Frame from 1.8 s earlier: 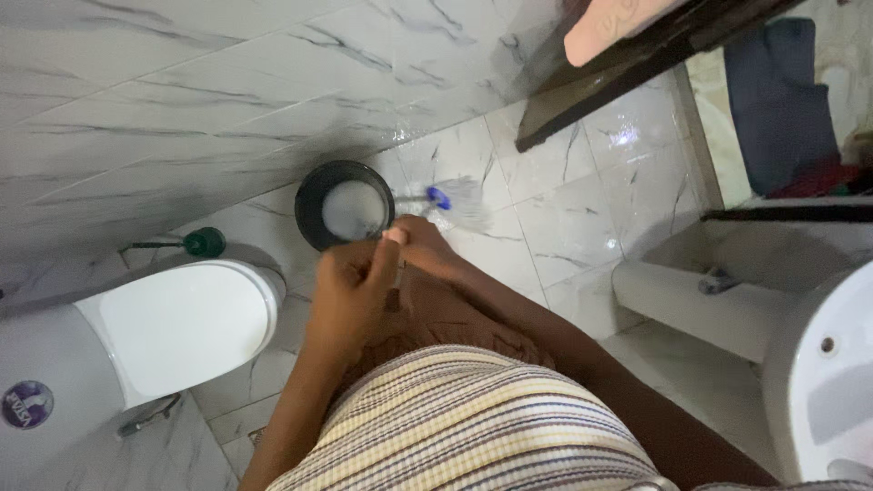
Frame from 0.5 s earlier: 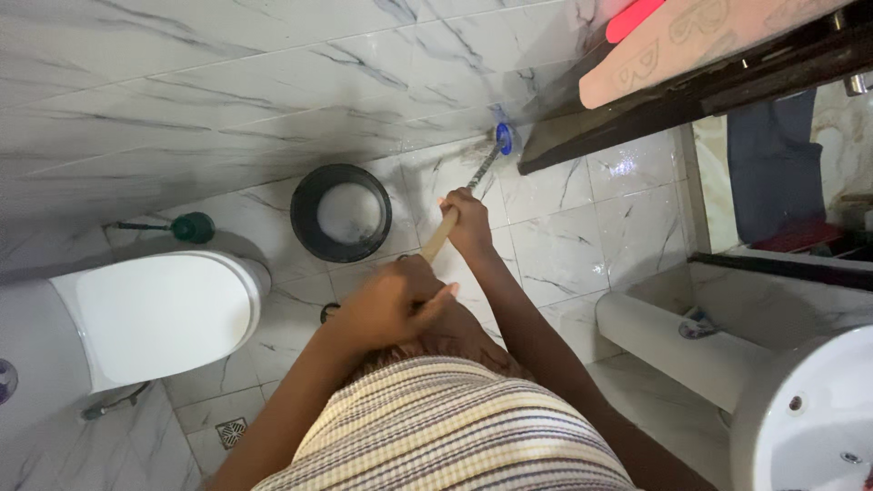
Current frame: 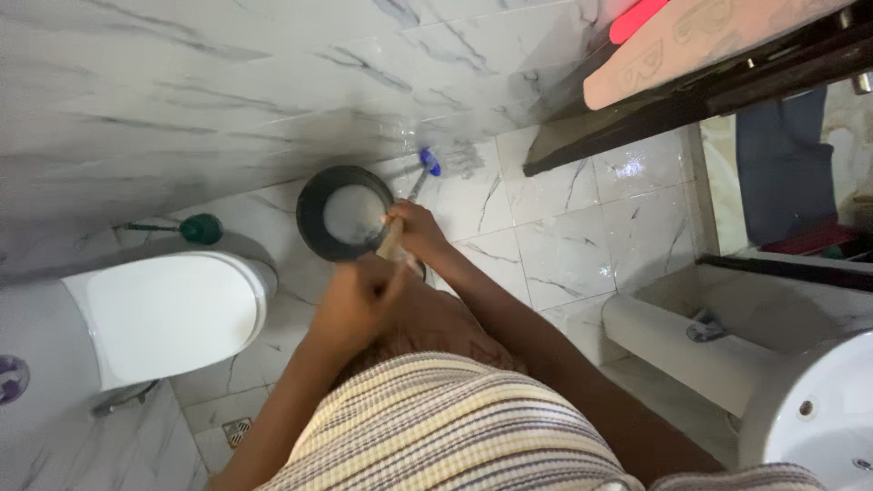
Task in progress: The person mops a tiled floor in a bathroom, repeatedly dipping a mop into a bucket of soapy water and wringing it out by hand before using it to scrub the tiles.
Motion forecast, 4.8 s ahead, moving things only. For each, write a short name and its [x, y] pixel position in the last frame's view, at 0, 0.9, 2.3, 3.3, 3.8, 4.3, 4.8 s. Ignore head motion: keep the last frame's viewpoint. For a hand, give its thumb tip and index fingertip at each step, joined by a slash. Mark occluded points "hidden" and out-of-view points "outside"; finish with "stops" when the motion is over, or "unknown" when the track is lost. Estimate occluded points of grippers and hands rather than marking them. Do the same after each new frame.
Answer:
string mop with blue socket and long handle: [420, 177] [420, 203] [341, 234] [361, 282] [353, 251] [379, 294] [434, 311]
left hand: [407, 263]/[389, 288] [290, 189]/[296, 228] [261, 235]/[260, 273] [306, 294]/[283, 312] [334, 341]/[316, 370] [296, 322]/[291, 365] [316, 277]/[309, 309]
right hand: [389, 227]/[392, 225] [373, 225]/[372, 221] [303, 255]/[316, 249] [325, 281]/[332, 284] [323, 280]/[328, 278] [332, 319]/[344, 319] [373, 303]/[378, 304]

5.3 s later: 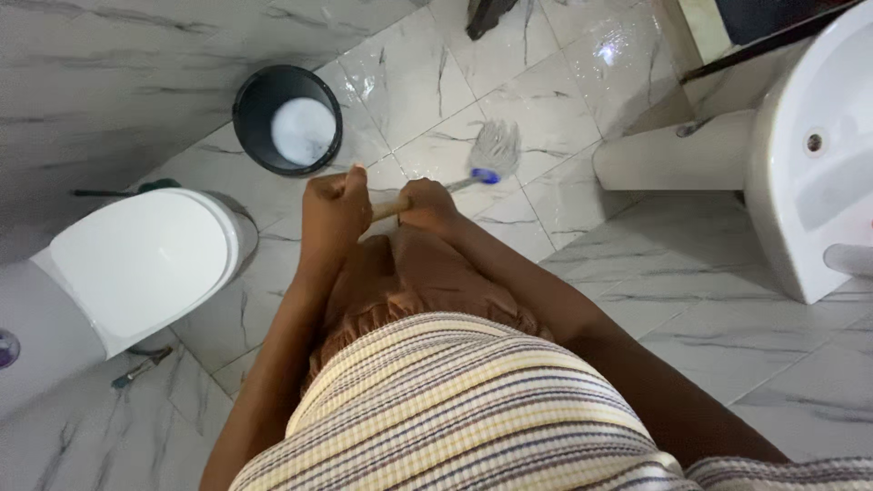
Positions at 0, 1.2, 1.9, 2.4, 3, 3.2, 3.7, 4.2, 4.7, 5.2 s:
string mop with blue socket and long handle: [467, 181] [405, 168] [444, 178] [460, 182] [455, 190] [427, 167] [354, 166] [370, 199] [445, 230] [523, 230]
left hand: [358, 171]/[357, 215] [370, 182]/[365, 231] [297, 147]/[302, 191] [313, 155]/[316, 194] [359, 151]/[353, 195] [361, 150]/[346, 190] [303, 201]/[288, 226] [303, 191]/[287, 229] [346, 167]/[339, 201] [538, 171]/[507, 187]
right hand: [402, 214]/[406, 206] [358, 221]/[369, 212] [379, 207]/[380, 203] [392, 216]/[393, 207] [387, 214]/[398, 217] [372, 196]/[376, 191] [330, 205]/[332, 198] [319, 212]/[329, 224] [370, 232]/[387, 224] [475, 195]/[476, 199]

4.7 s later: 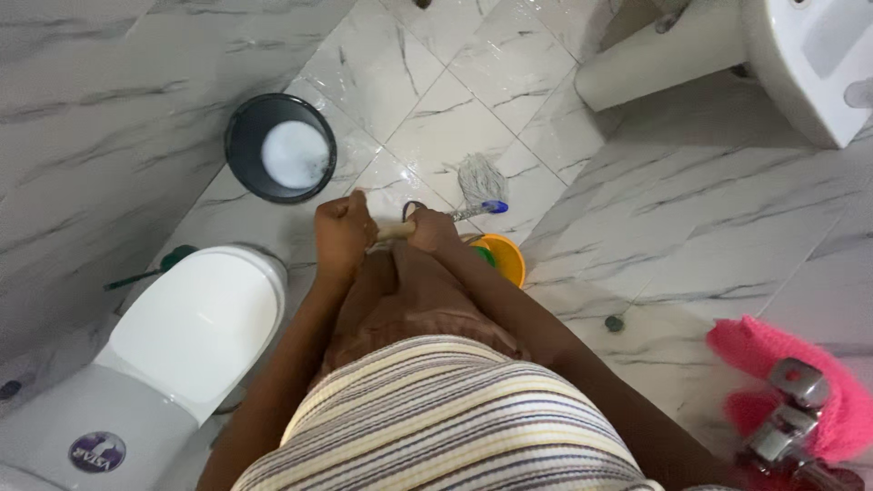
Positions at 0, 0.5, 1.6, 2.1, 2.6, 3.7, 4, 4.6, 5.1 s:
string mop with blue socket and long handle: [472, 211] [551, 183] hidden [528, 174] [541, 183] [437, 143] [442, 161] [446, 164] [434, 171]
left hand: [360, 190]/[366, 225] [552, 121]/[526, 149] [645, 135]/[606, 153] [587, 111]/[557, 140] [549, 127]/[513, 172] [396, 142]/[393, 201] [400, 135]/[406, 185] [411, 130]/[412, 184] [394, 152]/[392, 196]
right hand: [398, 240]/[411, 225] [487, 166]/[488, 169] [557, 172]/[567, 168] [506, 172]/[510, 177] [458, 171]/[461, 150] [394, 191]/[393, 191] [394, 188]/[399, 190] [390, 189]/[388, 171] [372, 197]/[371, 172]

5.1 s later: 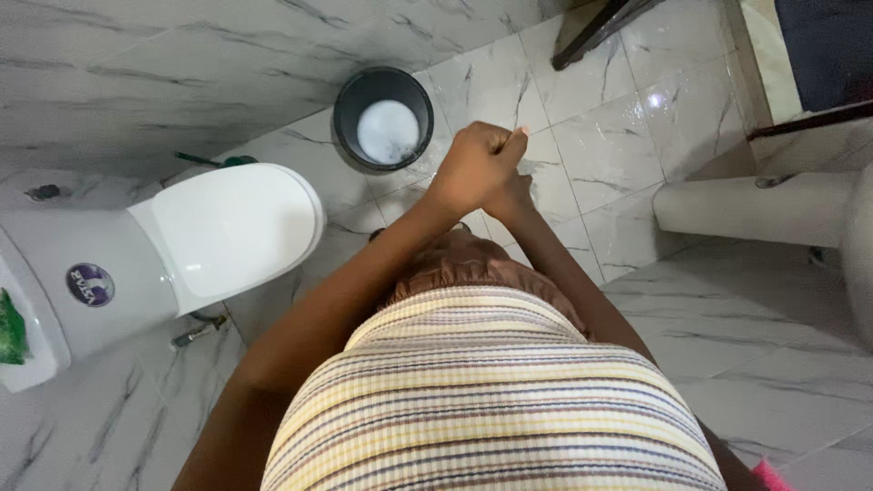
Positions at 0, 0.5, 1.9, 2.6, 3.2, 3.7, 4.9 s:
string mop with blue socket and long handle: [529, 177] [473, 180] [555, 156] [554, 51] [522, 71] [552, 107] [498, 67]
left hand: [524, 135]/[496, 169] [445, 120]/[425, 152] [555, 165]/[525, 187] [565, 122]/[544, 139] [494, 74]/[491, 120] [462, 101]/[462, 132] [538, 119]/[530, 150]
right hand: [458, 170]/[467, 152] [414, 168]/[416, 162] [483, 167]/[482, 167] [490, 120]/[498, 120] [453, 139]/[465, 139] [483, 156]/[485, 153] [453, 128]/[471, 130]

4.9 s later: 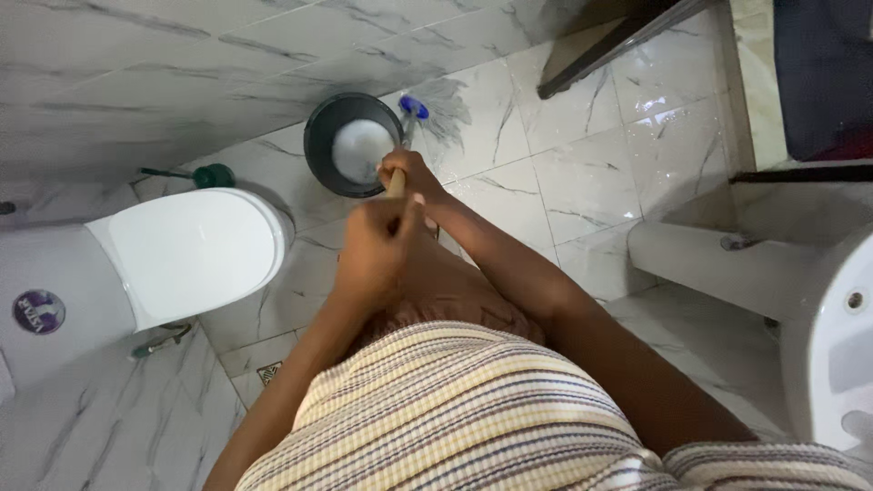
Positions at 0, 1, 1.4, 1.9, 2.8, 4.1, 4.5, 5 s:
string mop with blue socket and long handle: [408, 131] [486, 202] [448, 170] [443, 192] [505, 240] [421, 233] [409, 214] [389, 237]
left hand: [418, 202]/[416, 227] [407, 195]/[397, 228] [445, 222]/[416, 246] [397, 204]/[385, 245] [391, 221]/[381, 249] [399, 239]/[397, 241] [393, 262]/[387, 259] [377, 330]/[364, 316]
right hand: [381, 176]/[399, 179] [426, 224]/[434, 224] [406, 204]/[419, 206] [396, 235]/[405, 235] [434, 255]/[440, 256] [379, 233]/[394, 215] [384, 243]/[405, 230] [378, 268]/[376, 256]

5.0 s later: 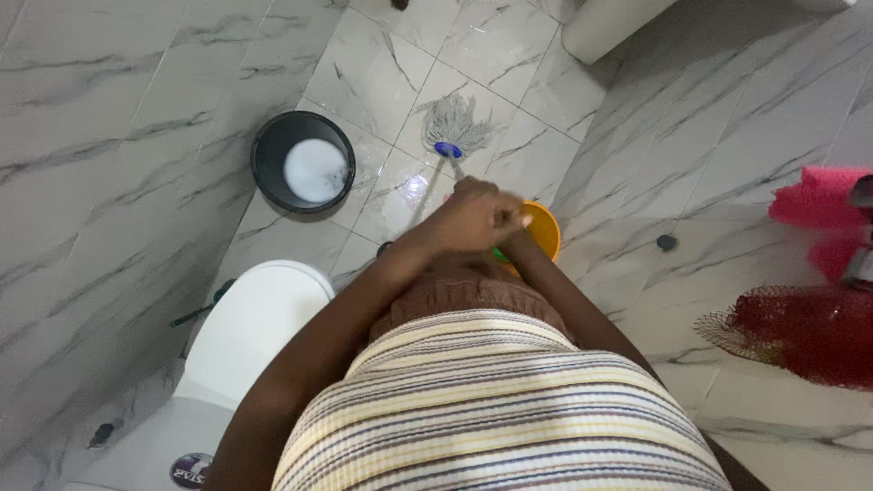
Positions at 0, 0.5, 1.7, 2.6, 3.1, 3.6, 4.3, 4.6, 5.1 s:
string mop with blue socket and long handle: [453, 162] [451, 144] [549, 69] [575, 102] [629, 113] [651, 74] [645, 69] [604, 102] [575, 88]
left hand: [530, 219]/[505, 226] [397, 207]/[400, 232] [643, 98]/[624, 109] [498, 59]/[503, 91] [602, 28]/[592, 55] [693, 39]/[680, 66] [619, 47]/[602, 83] [551, 29]/[543, 60] [548, 39]/[535, 70]
right hand: [463, 204]/[449, 201] [404, 229]/[401, 213] [506, 148]/[503, 132] [485, 147]/[486, 147] [524, 137]/[529, 143] [562, 99]/[562, 103] [551, 106]/[558, 115] [512, 127]/[517, 132] [488, 123]/[494, 128]

